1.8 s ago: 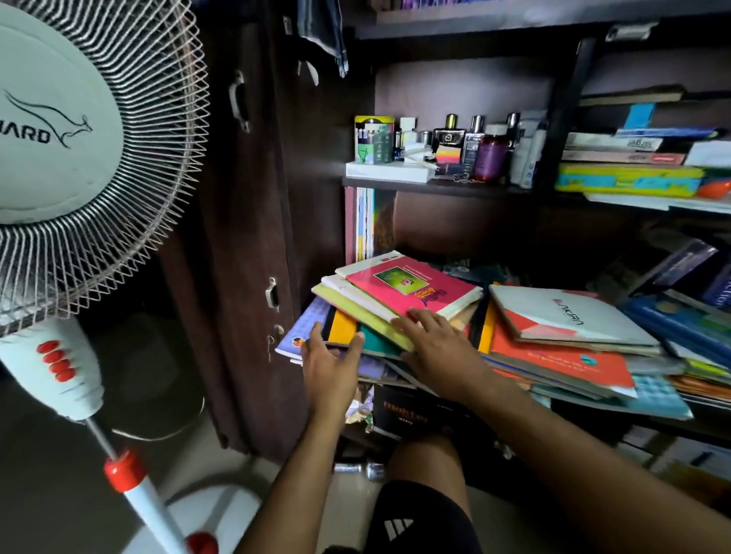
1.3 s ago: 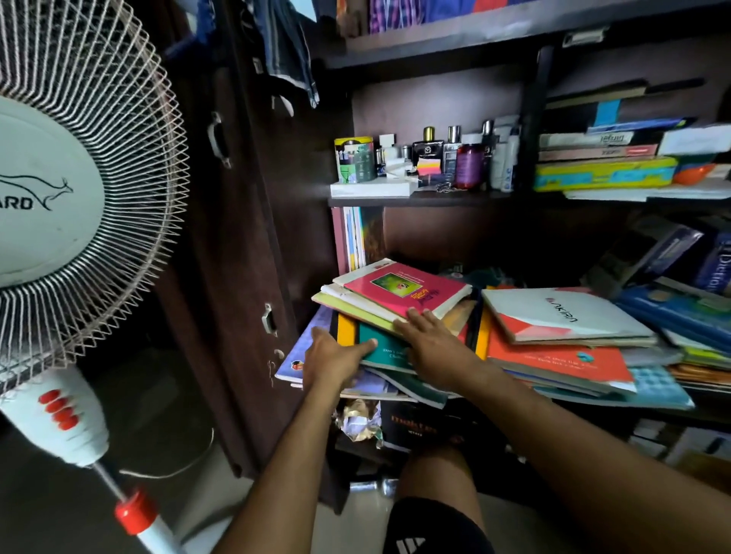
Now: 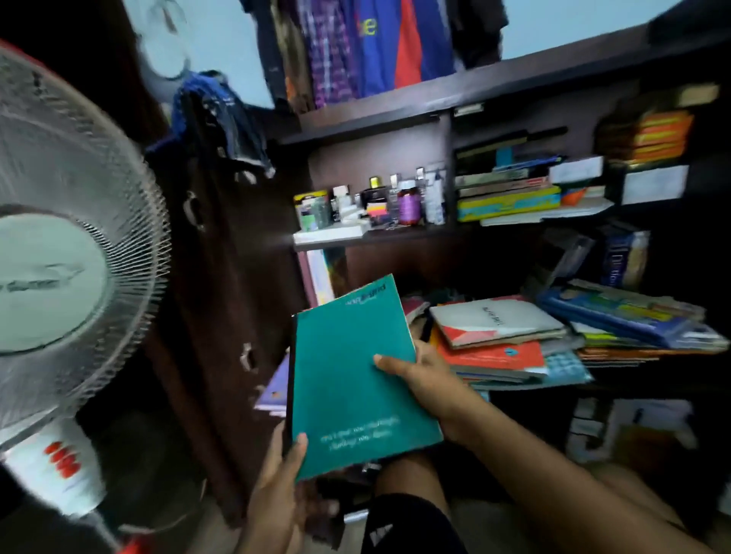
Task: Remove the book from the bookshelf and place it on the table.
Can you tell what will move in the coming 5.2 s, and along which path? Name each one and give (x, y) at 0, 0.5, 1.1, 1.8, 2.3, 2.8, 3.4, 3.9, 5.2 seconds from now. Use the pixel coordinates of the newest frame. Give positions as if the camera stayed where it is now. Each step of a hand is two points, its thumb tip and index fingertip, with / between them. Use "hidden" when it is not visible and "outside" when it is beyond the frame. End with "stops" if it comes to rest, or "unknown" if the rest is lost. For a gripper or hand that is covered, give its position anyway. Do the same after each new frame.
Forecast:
teal notebooks: (356, 377) outside outside outside outside outside hidden hidden hidden
left hand: (316, 432)/(309, 415) outside/(698, 390) outside outside outside outside (484, 344)/(489, 338) (332, 361)/(331, 351) (341, 292)/(325, 284)
right hand: (378, 364)/(375, 353) outside outside outside outside outside (594, 398)/(595, 387) (361, 370)/(360, 353) (325, 283)/(333, 276)

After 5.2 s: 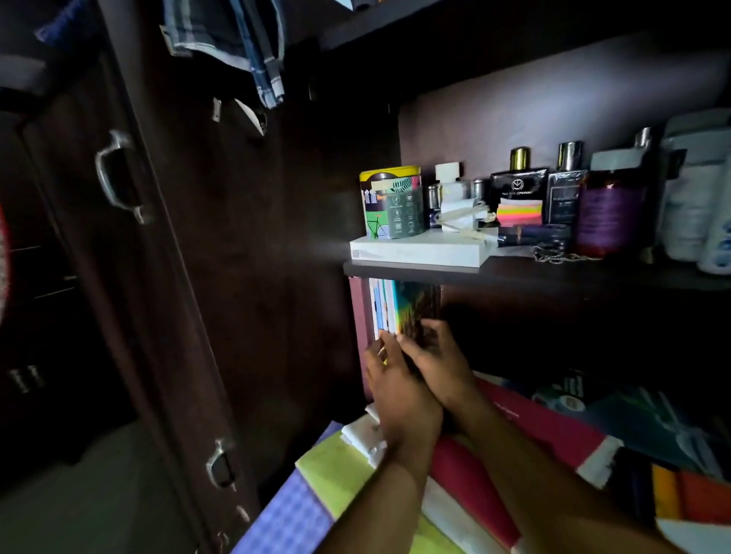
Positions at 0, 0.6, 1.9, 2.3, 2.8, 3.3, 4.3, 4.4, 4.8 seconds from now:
notebooks with colorful castle cover: (409, 311) (451, 323) hidden hidden hidden hidden hidden hidden hidden
left hand: (421, 359)/(395, 334) (426, 368)/(421, 340) unknown
right hand: (394, 337)/(412, 323) (410, 330)/(432, 329) unknown

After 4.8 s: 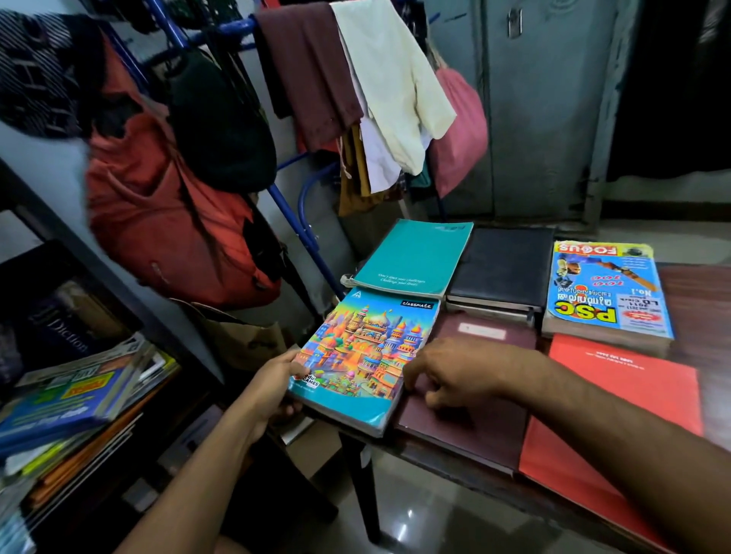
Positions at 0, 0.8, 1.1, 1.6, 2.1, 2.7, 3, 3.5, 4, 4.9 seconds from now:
left hand: (304, 366)/(312, 350) (311, 362)/(316, 357) (263, 383)/(255, 367) outside unknown
right hand: (425, 396)/(404, 385) (418, 380)/(422, 374) (387, 384)/(383, 364) outside unknown

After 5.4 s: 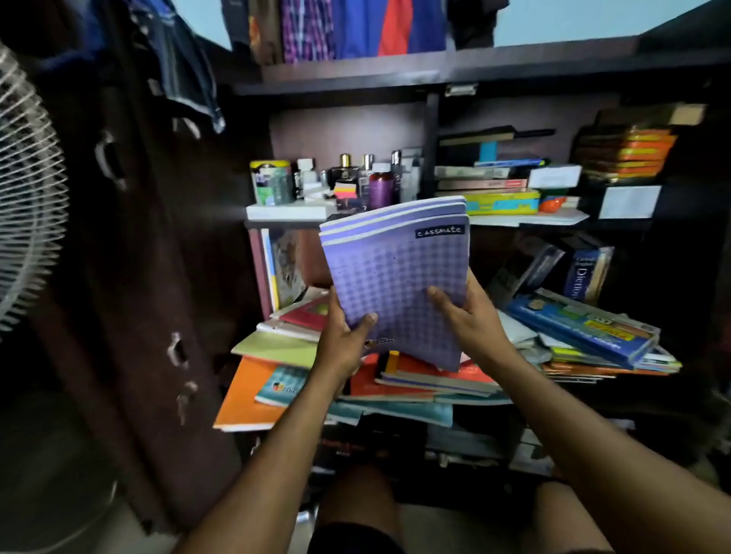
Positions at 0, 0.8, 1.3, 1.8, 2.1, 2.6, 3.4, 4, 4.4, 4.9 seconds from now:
purple checked notebooks: (400, 283) (666, 267) hidden hidden hidden hidden outside outside hidden hidden
left hand: (374, 319)/(354, 288) (588, 312)/(550, 248) outside outside outside outside outside outside outside outside
right hand: (428, 287)/(435, 264) outside unknown

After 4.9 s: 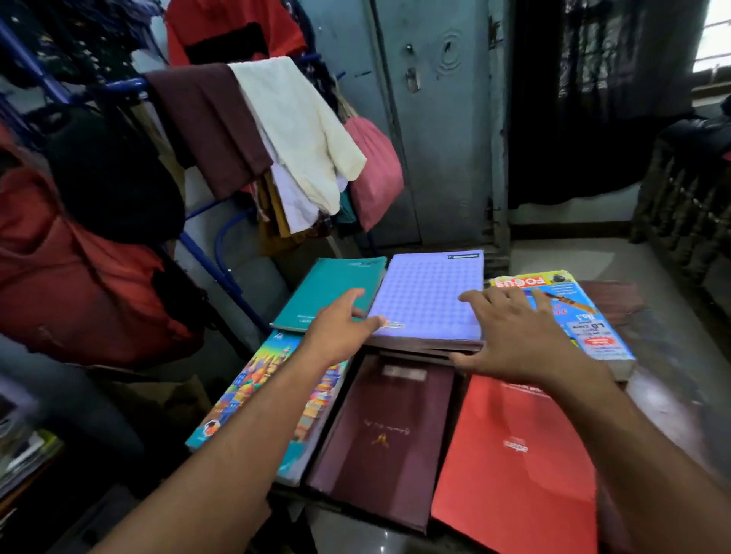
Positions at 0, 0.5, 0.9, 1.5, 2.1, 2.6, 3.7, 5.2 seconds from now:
purple checked notebooks: (429, 297) hidden hidden hidden hidden hidden hidden (395, 340)
orange notebooks with lightbulb cover: hidden outside outside outside outside outside hidden (371, 418)
left hand: (382, 317)/(366, 295) outside unknown
right hand: (446, 358)/(460, 299) outside outside outside outside outside outside (409, 405)/(424, 385)

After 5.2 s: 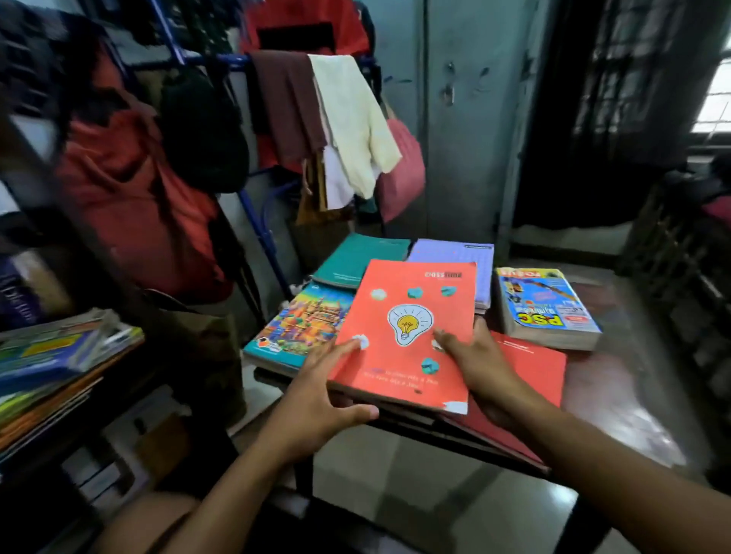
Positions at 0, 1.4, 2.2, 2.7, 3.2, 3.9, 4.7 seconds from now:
orange notebooks with lightbulb cover: (409, 331) (424, 363) (410, 361) (315, 397) hidden hidden hidden
left hand: (375, 413)/(358, 340) (383, 432)/(371, 369) (371, 411)/(352, 356) outside outside unknown
right hand: (434, 330)/(444, 322) (454, 373)/(452, 355) (457, 349)/(479, 354) (43, 500)/(76, 483) outside outside unknown

